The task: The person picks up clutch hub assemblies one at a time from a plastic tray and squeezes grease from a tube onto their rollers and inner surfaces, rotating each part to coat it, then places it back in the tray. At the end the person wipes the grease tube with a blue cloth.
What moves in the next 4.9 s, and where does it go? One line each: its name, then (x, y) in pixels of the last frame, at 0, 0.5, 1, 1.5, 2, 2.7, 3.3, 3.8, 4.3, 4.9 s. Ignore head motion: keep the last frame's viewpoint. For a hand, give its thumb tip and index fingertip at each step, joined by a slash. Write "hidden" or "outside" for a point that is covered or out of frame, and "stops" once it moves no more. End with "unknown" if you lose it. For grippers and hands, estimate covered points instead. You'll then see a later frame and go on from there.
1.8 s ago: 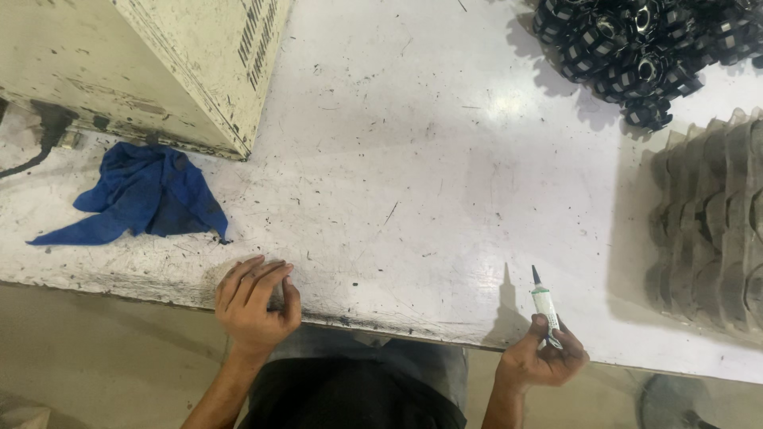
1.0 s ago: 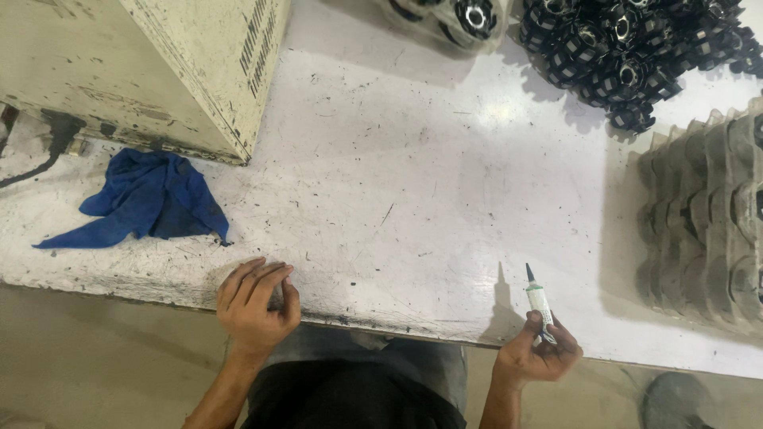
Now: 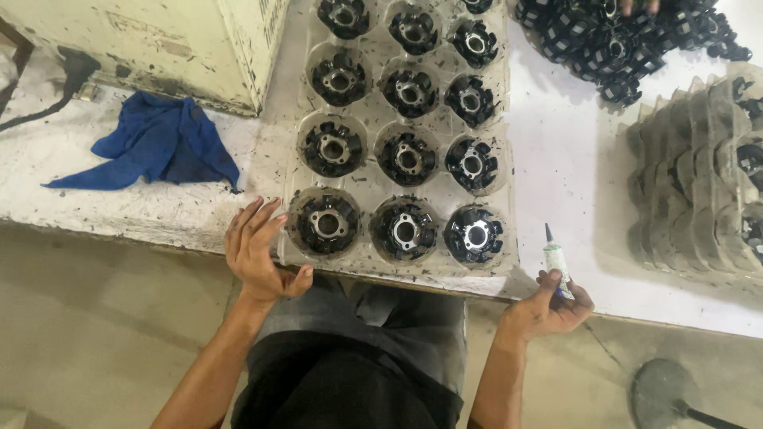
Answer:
white grease tube with nozzle: (556, 265) (546, 263) (533, 272) (531, 293) (449, 336) (428, 350) (431, 360) (432, 365) (433, 368) (430, 360)
black hub assembly with metal center: (327, 223) (327, 223) (327, 223) (316, 231) (346, 259) (367, 263) (380, 268) (384, 268) (380, 268) (368, 277)
left hand: (310, 258)/(281, 216) (298, 261)/(276, 219) (282, 276)/(251, 231) (335, 268)/(309, 239) (327, 318)/(332, 243) (354, 290)/(375, 249) (371, 299)/(389, 264) (369, 293)/(390, 265) (351, 282)/(377, 258) (329, 273)/(362, 248)
right hand: (556, 273)/(572, 285) (548, 272)/(561, 284) (534, 283)/(549, 294) (541, 311)/(560, 311) (452, 349)/(483, 353) (440, 358)/(470, 378) (443, 373)/(459, 391) (438, 378)/(458, 398) (439, 378)/(462, 399) (432, 375)/(452, 396)

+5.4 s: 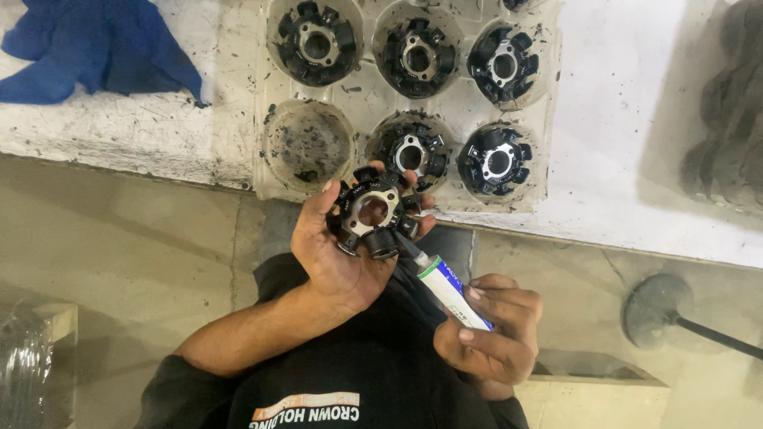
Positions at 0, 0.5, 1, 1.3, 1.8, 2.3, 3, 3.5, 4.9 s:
white grease tube with nozzle: (448, 291) (456, 292) (454, 286) (471, 277) (484, 277) (450, 292) (449, 301) (452, 302) (461, 301)
black hub assembly with metal center: (374, 212) (359, 203) (321, 152) (312, 149) stops
black hub assembly with metal center: (316, 45) (316, 45) (316, 45) (315, 43) (334, 162) (383, 229) (390, 231) (392, 221) (384, 224)
left hand: (327, 182)/(380, 169) (297, 169)/(357, 156) (307, 132)/(325, 118) (325, 68)/(301, 49) (333, 207)/(314, 127) (366, 254)/(394, 199) (383, 243)/(411, 203) (378, 226)/(406, 198) (334, 187)/(390, 173)
right hand: (451, 304)/(470, 327) (459, 301)/(493, 323) (459, 292)/(491, 317) (477, 287)/(509, 305) (482, 288)/(520, 299) (458, 300)/(491, 325) (462, 307)/(480, 332) (463, 308)/(481, 334) (468, 301)/(490, 334)

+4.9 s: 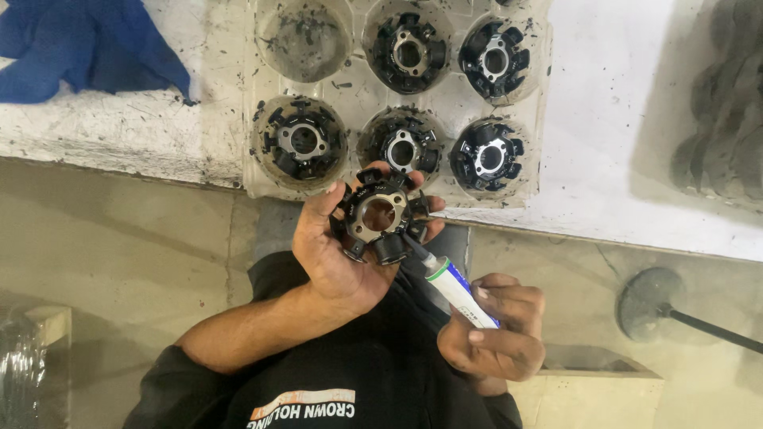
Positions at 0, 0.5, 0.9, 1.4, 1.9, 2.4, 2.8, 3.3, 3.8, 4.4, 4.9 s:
white grease tube with nozzle: (457, 292) (472, 280) (461, 281) (488, 283) (497, 276) (464, 302) (456, 305) (458, 307) (460, 313) (467, 302) (466, 303)
black hub assembly with metal center: (379, 216) (288, 44) (295, 38) (303, 30) stops
black hub assembly with metal center: (408, 54) (408, 54) (408, 54) (403, 57) (423, 186) (422, 234) (418, 238) (420, 230) (401, 225) (396, 220) (396, 218)
left hand: (329, 180)/(386, 166) outside (328, 29)/(340, 16) (420, 93)/(394, 67) (389, 187)/(408, 127) (371, 245)/(418, 205) (387, 247)/(429, 206) (380, 219)/(429, 200) (346, 197)/(395, 179) (347, 186)/(402, 168) (350, 181)/(402, 171)
right hand: (464, 292)/(485, 324) (479, 286)/(508, 312) (462, 286)/(492, 311) (490, 296)/(518, 314) (500, 291)/(528, 301) (475, 304)/(503, 336) (465, 314)/(480, 338) (464, 318)/(475, 343) (470, 324)/(483, 348) (477, 308)/(491, 338) (477, 309)/(490, 338)

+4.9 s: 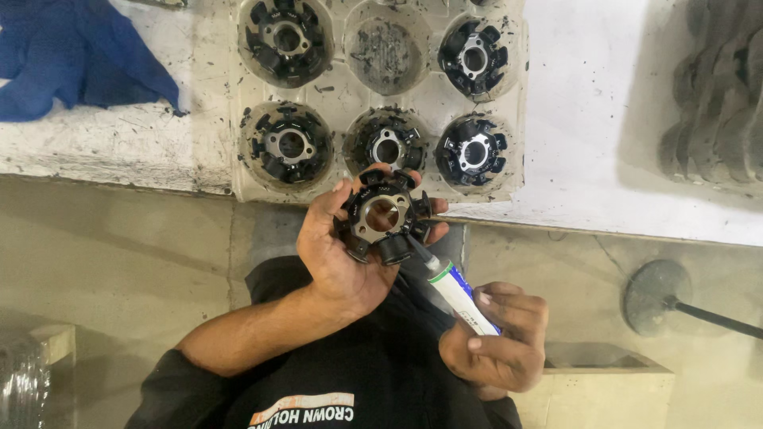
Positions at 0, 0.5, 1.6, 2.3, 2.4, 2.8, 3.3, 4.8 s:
white grease tube with nozzle: (459, 298) (500, 294) (507, 285) (500, 286) (498, 286) (471, 310) (479, 307) (475, 298)
black hub assembly with metal center: (383, 214) (358, 98) (385, 57) stops
black hub assembly with metal center: (386, 149) (386, 149) (391, 206) (367, 219) (361, 218) (373, 241) (388, 240) (392, 230)
left hand: (338, 182)/(389, 170) (309, 60)/(359, 53) (394, 244)/(379, 212) (326, 236)/(379, 163) (325, 247)/(363, 175) (361, 269)/(388, 228) (373, 264)/(402, 224) (377, 242)/(405, 211)
right hand: (470, 303)/(484, 331) (503, 300)/(533, 327) (504, 295)/(532, 307) (505, 292)/(528, 309) (504, 294)/(528, 309) (475, 312)/(513, 328) (480, 312)/(515, 331) (480, 307)/(514, 321)

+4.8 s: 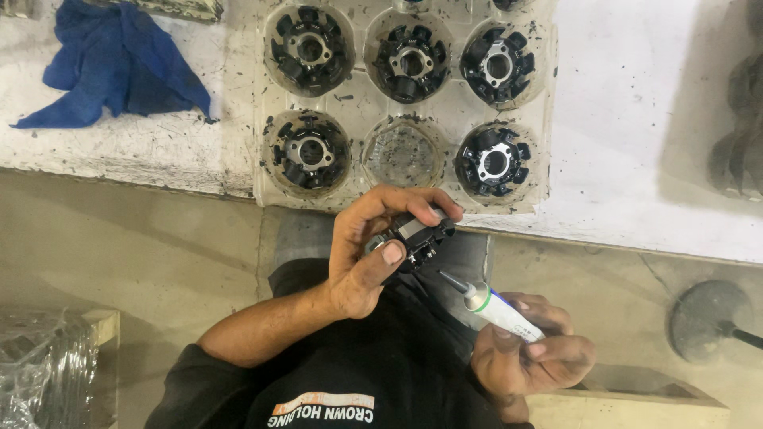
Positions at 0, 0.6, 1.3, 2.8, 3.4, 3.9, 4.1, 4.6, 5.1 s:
white grease tube with nozzle: (501, 312) (501, 310) (503, 311) (484, 335) (476, 332) (475, 328) (491, 327) (478, 315) (475, 317)
black hub assembly with metal center: (411, 240) (412, 237) (408, 239) (425, 238) (424, 232) (416, 231) (408, 224) stops
left hand: (397, 251)/(428, 220) (400, 245)/(428, 216) (398, 243)/(426, 214) (412, 264)/(440, 230) (412, 255)/(438, 228) (391, 238)/(422, 214) (352, 211)/(400, 185) (360, 204)/(408, 184) (360, 200)/(410, 188)
right hand: (505, 322)/(542, 340) (506, 319)/(543, 338) (510, 319)/(544, 335) (489, 339)/(513, 365) (477, 341)/(496, 367) (489, 334)/(500, 364) (499, 330)/(518, 362) (491, 315)/(499, 351) (484, 322)/(501, 355)

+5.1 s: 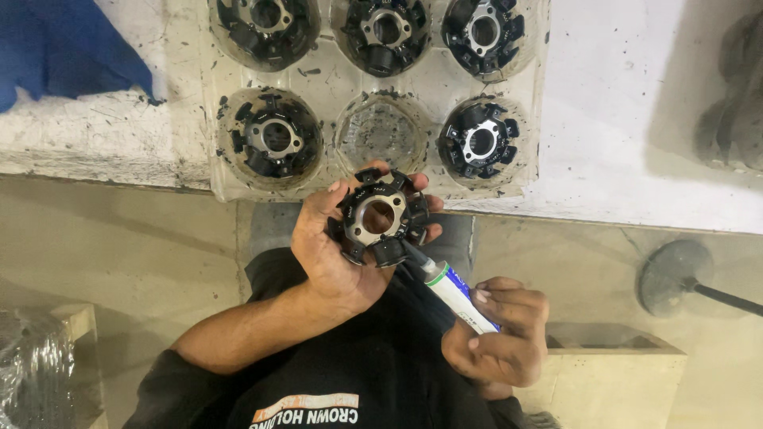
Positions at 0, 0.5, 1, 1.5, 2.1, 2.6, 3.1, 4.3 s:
white grease tube with nozzle: (457, 297) (476, 293) (468, 292) (482, 294) (573, 303) (510, 265) (481, 267) (471, 296)
black hub assembly with metal center: (378, 217) (370, 154) (386, 146) (387, 137) stops
black hub assembly with metal center: (480, 142) (480, 142) (480, 142) (480, 142) (486, 158) (448, 251) (401, 182) (401, 211)
left hand: (331, 182)/(386, 166) (336, 106)/(369, 97) (396, 118)/(401, 106) (387, 137)/(409, 83) (505, 196)/(476, 158) (469, 301)/(444, 236) (347, 175)/(417, 112) (395, 228)/(428, 187)
right hand: (466, 302)/(483, 332) (478, 296)/(508, 323) (474, 297)/(503, 321) (491, 295)/(519, 323) (580, 311)/(590, 327) (510, 277)/(528, 269) (484, 283)/(513, 285) (470, 303)/(489, 332)

